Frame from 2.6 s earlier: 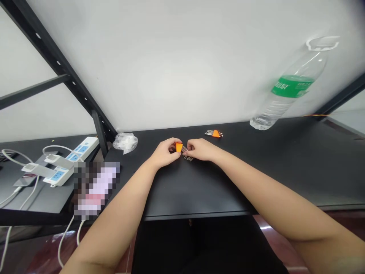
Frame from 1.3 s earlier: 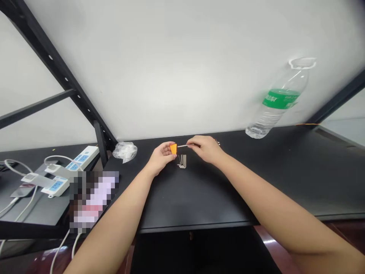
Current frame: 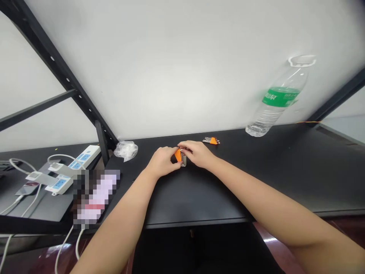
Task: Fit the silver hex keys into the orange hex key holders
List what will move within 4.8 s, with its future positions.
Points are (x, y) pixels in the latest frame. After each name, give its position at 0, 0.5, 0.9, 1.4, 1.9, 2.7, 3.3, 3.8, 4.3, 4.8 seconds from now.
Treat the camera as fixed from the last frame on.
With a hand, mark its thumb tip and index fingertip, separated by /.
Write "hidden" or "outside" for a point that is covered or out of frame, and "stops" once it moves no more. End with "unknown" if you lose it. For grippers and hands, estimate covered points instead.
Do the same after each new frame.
silver hex key: (186, 161) (186, 161) (186, 161) (183, 161) (184, 148) (182, 151) (182, 152) hidden hidden hidden
left hand: (181, 163)/(182, 155) (180, 162)/(178, 158) (179, 161)/(178, 154) (177, 159)/(177, 151) (178, 159)/(178, 152) (182, 163)/(181, 158) (182, 163)/(180, 160) (179, 159)/(176, 156) (177, 157)/(176, 150) (178, 158)/(176, 150)
right hand: (184, 150)/(178, 148) (186, 152)/(177, 144) (185, 152)/(181, 152) (192, 170)/(193, 171) (188, 146)/(190, 146) (182, 150)/(183, 152) (182, 150)/(182, 151) (184, 154)/(183, 156) (187, 168)/(186, 169) (189, 165)/(190, 165)

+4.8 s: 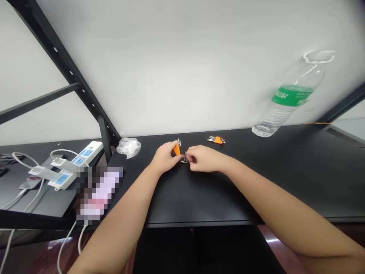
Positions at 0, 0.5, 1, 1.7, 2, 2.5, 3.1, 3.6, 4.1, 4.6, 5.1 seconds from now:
silver hex key: (186, 158) (188, 148) (187, 151) (185, 150) hidden hidden hidden hidden hidden hidden hidden
silver hex key: hidden (186, 157) (186, 157) (186, 157) (186, 157) (186, 156) (185, 147) stops
right hand: (194, 164)/(195, 163) (192, 146)/(194, 147) (188, 148)/(189, 149) (186, 148)/(184, 150) (190, 161)/(188, 162) (191, 165)/(193, 167) (189, 145)/(191, 147) (189, 146)/(190, 147) (187, 145)/(187, 149) (185, 147)/(186, 149) (185, 145)/(184, 148)

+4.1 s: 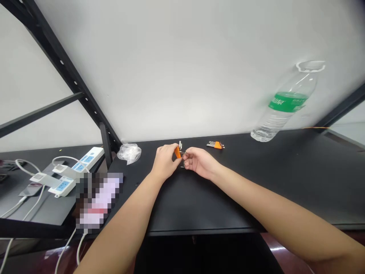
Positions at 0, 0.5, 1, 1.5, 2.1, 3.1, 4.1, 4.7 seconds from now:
silver hex key: (186, 162) (186, 162) (186, 162) (186, 162) (186, 162) (184, 163) (183, 154) (182, 154)
right hand: (187, 152)/(187, 155) (185, 153)/(186, 155) (184, 151)/(184, 154) (192, 165)/(188, 166) (193, 168)/(193, 171) (190, 171)/(191, 173) (190, 148)/(192, 149) (189, 148)/(191, 150)

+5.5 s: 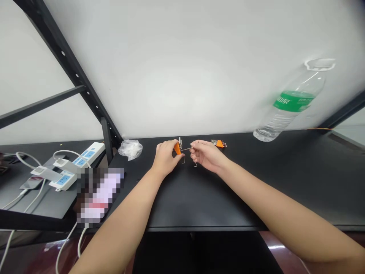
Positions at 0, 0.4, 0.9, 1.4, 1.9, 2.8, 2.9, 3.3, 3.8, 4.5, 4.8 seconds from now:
thin silver hex key: (196, 164) (196, 164) (196, 164) (196, 164) (193, 160) (184, 151) (184, 151) (183, 151) (185, 153) (185, 154) hidden
right hand: (191, 145)/(193, 147) (191, 145)/(192, 146) (188, 148)/(190, 149) (191, 151)/(191, 154) (200, 167)/(200, 169) (189, 148)/(188, 146) (189, 149)/(189, 147) (189, 149)/(189, 147) (186, 154)/(186, 151) (187, 156)/(186, 156) (191, 162)/(188, 164)

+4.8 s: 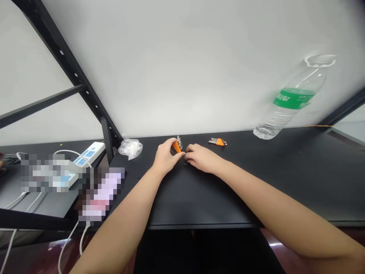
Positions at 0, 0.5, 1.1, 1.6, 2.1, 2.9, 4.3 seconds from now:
thin silver hex key: (186, 161) (188, 153) (185, 150) stops
right hand: (192, 161)/(188, 162) (191, 156)/(188, 151) (189, 150)/(186, 149) (188, 150)/(186, 150) (189, 150)/(186, 149) (189, 150)/(185, 151) (191, 152)/(187, 154)

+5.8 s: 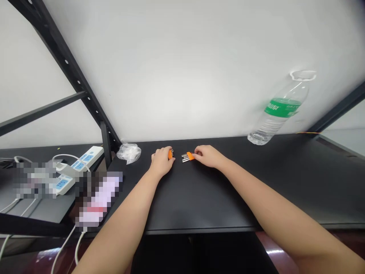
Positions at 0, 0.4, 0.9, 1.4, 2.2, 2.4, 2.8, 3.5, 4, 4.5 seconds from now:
orange holder with hex key set: (190, 156) (190, 156) (185, 159) (181, 159) (180, 159) (181, 158) (182, 159) (181, 160) (178, 159) (177, 161)
left hand: (174, 158)/(172, 149) (187, 163)/(184, 157) (188, 164)/(184, 160) (183, 163)/(179, 158) (182, 162)/(181, 158) (182, 163)/(182, 156) (184, 163)/(183, 156) (182, 165)/(181, 160) (181, 164)/(177, 159) (181, 166)/(176, 161)
right hand: (195, 155)/(198, 157) (196, 156)/(198, 157) (192, 158)/(190, 157) (189, 160)/(183, 160) (190, 161)/(183, 161) (189, 160)/(184, 160) (189, 161)/(185, 159) (188, 162)/(185, 162) (188, 160)/(187, 159) (191, 157)/(192, 160)

